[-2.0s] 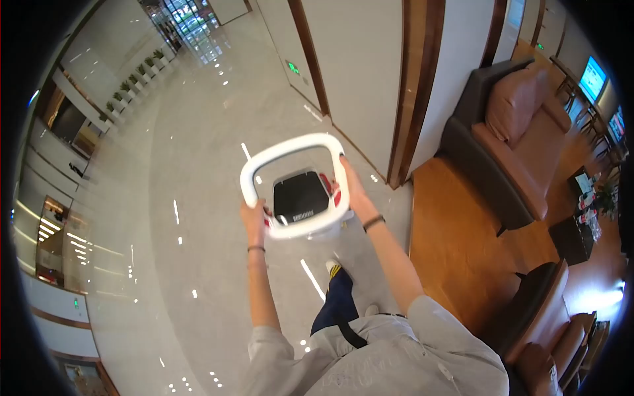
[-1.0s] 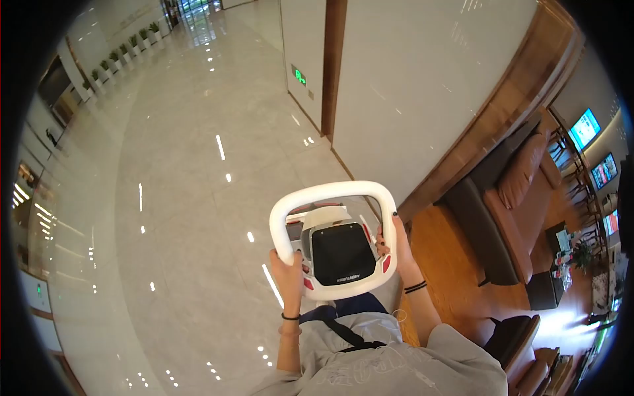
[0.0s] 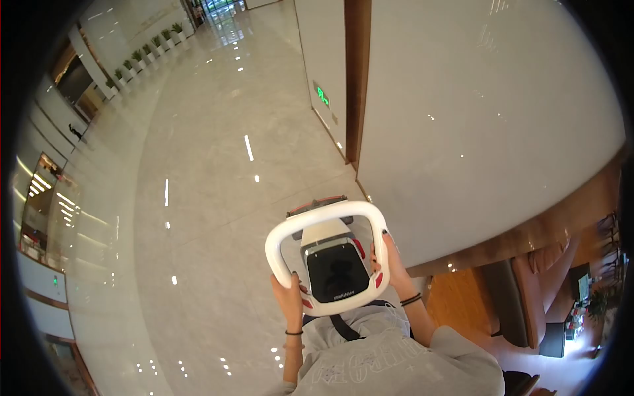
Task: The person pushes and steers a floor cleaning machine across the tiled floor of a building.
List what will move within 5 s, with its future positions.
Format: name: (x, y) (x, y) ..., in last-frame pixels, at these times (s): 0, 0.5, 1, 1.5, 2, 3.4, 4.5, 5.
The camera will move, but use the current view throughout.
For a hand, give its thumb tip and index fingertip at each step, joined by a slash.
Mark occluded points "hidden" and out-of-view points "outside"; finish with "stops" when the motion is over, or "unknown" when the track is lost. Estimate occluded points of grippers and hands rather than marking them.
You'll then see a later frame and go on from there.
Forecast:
white floor cleaning machine: (333, 265) (309, 230) (285, 229) (280, 225) (256, 177) (268, 172) (266, 208) (273, 217)
left hand: (295, 276)/(289, 277) (269, 236)/(262, 238) (242, 240)/(233, 238) (230, 233)/(220, 231) (206, 182)/(201, 183) (229, 165)/(226, 164) (222, 201)/(217, 197) (229, 207)/(227, 202)
right hand: (387, 233)/(373, 250) (357, 193)/(346, 212) (347, 172)/(332, 199) (340, 167)/(329, 190) (312, 119)/(299, 140) (328, 132)/(314, 157) (338, 184)/(316, 201) (313, 232)/(294, 243)

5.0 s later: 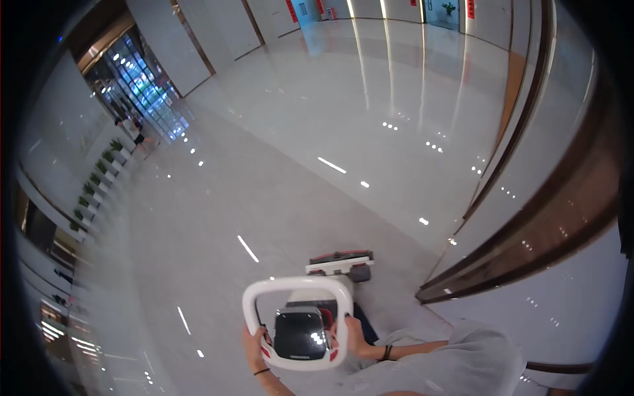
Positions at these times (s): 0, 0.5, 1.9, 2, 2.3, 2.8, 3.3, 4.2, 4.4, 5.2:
white floor cleaning machine: (305, 320) (294, 296) (336, 233) (344, 226) (363, 203) (385, 193) (389, 199) (389, 196) (387, 195) (370, 185)
left hand: (263, 329)/(259, 325) (258, 289)/(256, 285) (321, 213)/(319, 213) (329, 208)/(327, 208) (351, 186)/(350, 183) (383, 173)/(384, 171) (394, 180)/(398, 178) (392, 178)/(396, 176) (394, 177)/(400, 176) (389, 178)/(396, 182)
right hand: (346, 315)/(335, 332) (338, 298)/(326, 308) (366, 235)/(358, 240) (376, 231)/(367, 236) (395, 211)/(384, 217) (407, 213)/(397, 214) (402, 229)/(391, 223) (397, 228)/(391, 221) (392, 225)/(387, 219) (339, 199)/(347, 195)

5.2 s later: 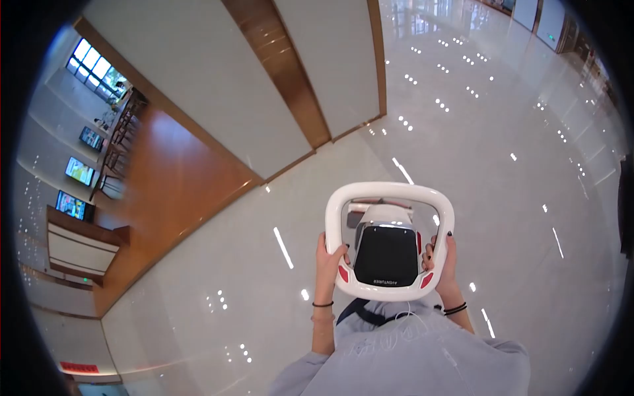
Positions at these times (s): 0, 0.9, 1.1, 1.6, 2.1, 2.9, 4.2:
white floor cleaning machine: (385, 248) (365, 258) (363, 256) (387, 184) (400, 175) (395, 173) (422, 151)
left hand: (345, 247)/(337, 237) (326, 243)/(322, 233) (326, 237)/(323, 227) (357, 156)/(354, 153) (376, 147)/(374, 142) (381, 140)/(385, 135) (410, 112)/(412, 109)
right hand: (449, 234)/(433, 244) (415, 257)/(405, 269) (414, 258)/(404, 269) (450, 181)/(443, 187) (459, 191)/(451, 192) (451, 220)/(443, 215) (461, 174)/(466, 188)

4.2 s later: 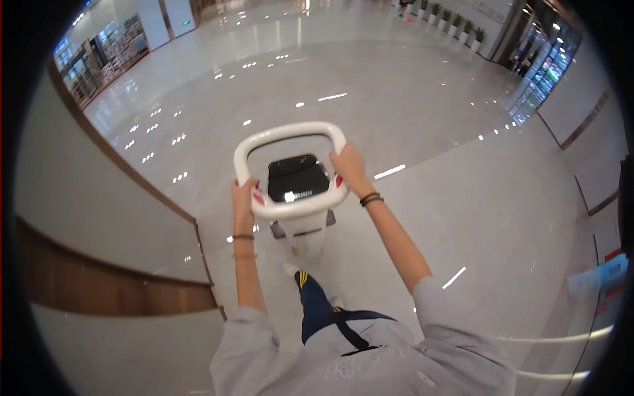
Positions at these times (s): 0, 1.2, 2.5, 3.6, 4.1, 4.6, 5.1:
white floor cleaning machine: (298, 183) (303, 188) (299, 186) (293, 136) (281, 142) (263, 146) (260, 147)
left hand: (255, 179)/(248, 178) (262, 196)/(250, 197) (259, 198)/(246, 195) (263, 151)/(251, 152) (252, 157)/(242, 158) (239, 155)/(230, 158) (237, 155)/(229, 157)
right hand: (333, 152)/(343, 152) (334, 153)/(344, 153) (334, 152)/(344, 151) (331, 120)/(338, 116) (309, 119)/(313, 114) (283, 124)/(287, 121) (280, 126)/(284, 123)

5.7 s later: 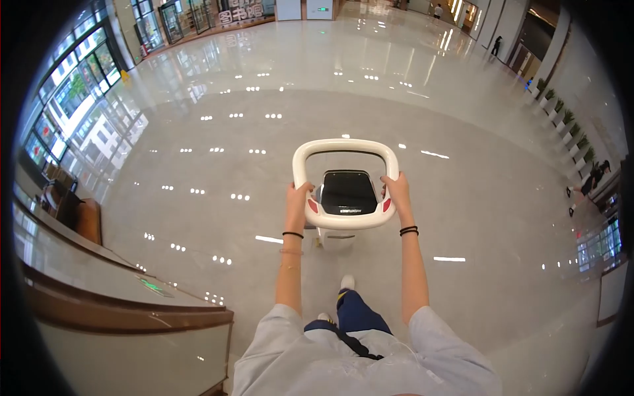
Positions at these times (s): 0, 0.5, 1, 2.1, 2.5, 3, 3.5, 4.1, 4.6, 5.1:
white floor cleaning machine: (348, 192) (332, 212) (330, 202) (333, 191) (331, 183) (329, 172) (329, 162) (330, 146) (328, 141) (318, 118)
left hand: (311, 187)/(305, 182) (296, 213)/(289, 207) (293, 213)/(284, 207) (298, 201)/(291, 193) (298, 189)/(291, 188) (297, 174)/(291, 175) (299, 156)/(295, 159) (300, 140)/(295, 142) (298, 140)/(294, 142) (291, 114)/(287, 117)
right hand: (383, 177)/(389, 176) (369, 199)/(376, 194) (365, 190)/(372, 184) (368, 178)/(375, 173) (365, 168)/(371, 166) (361, 154)/(366, 153) (361, 147)/(366, 147) (361, 133)/(366, 134) (355, 127)/(360, 128) (343, 105)/(346, 105)

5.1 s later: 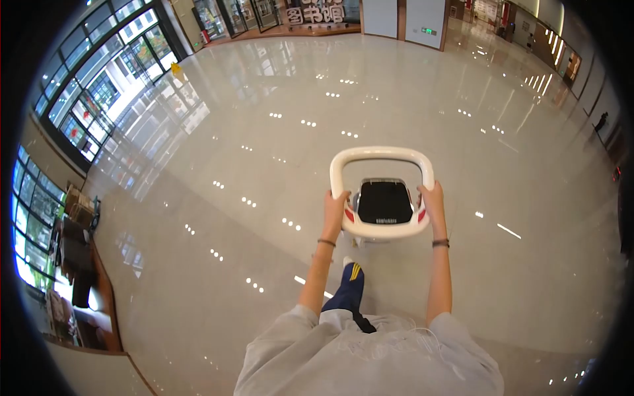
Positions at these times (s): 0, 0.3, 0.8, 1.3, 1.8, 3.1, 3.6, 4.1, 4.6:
white floor cleaning machine: (383, 202) (385, 224) (402, 203) (406, 212) (363, 199) (346, 164) (343, 160) (345, 166) (345, 171)
left hand: (348, 192)/(343, 193) (353, 213)/(350, 213) (374, 201)/(366, 199) (338, 179)/(326, 170) (407, 63)/(447, 59) (386, 62)/(413, 49) (393, 130)/(413, 130) (412, 213)/(456, 209) (414, 113)/(466, 63)
right hand: (420, 186)/(424, 184) (426, 211)/(430, 208) (438, 187)/(441, 184) (435, 186)/(437, 180) (425, 193)/(423, 188) (364, 133)/(366, 131) (361, 130)/(363, 128) (360, 134)/(361, 133) (359, 135)/(360, 133)

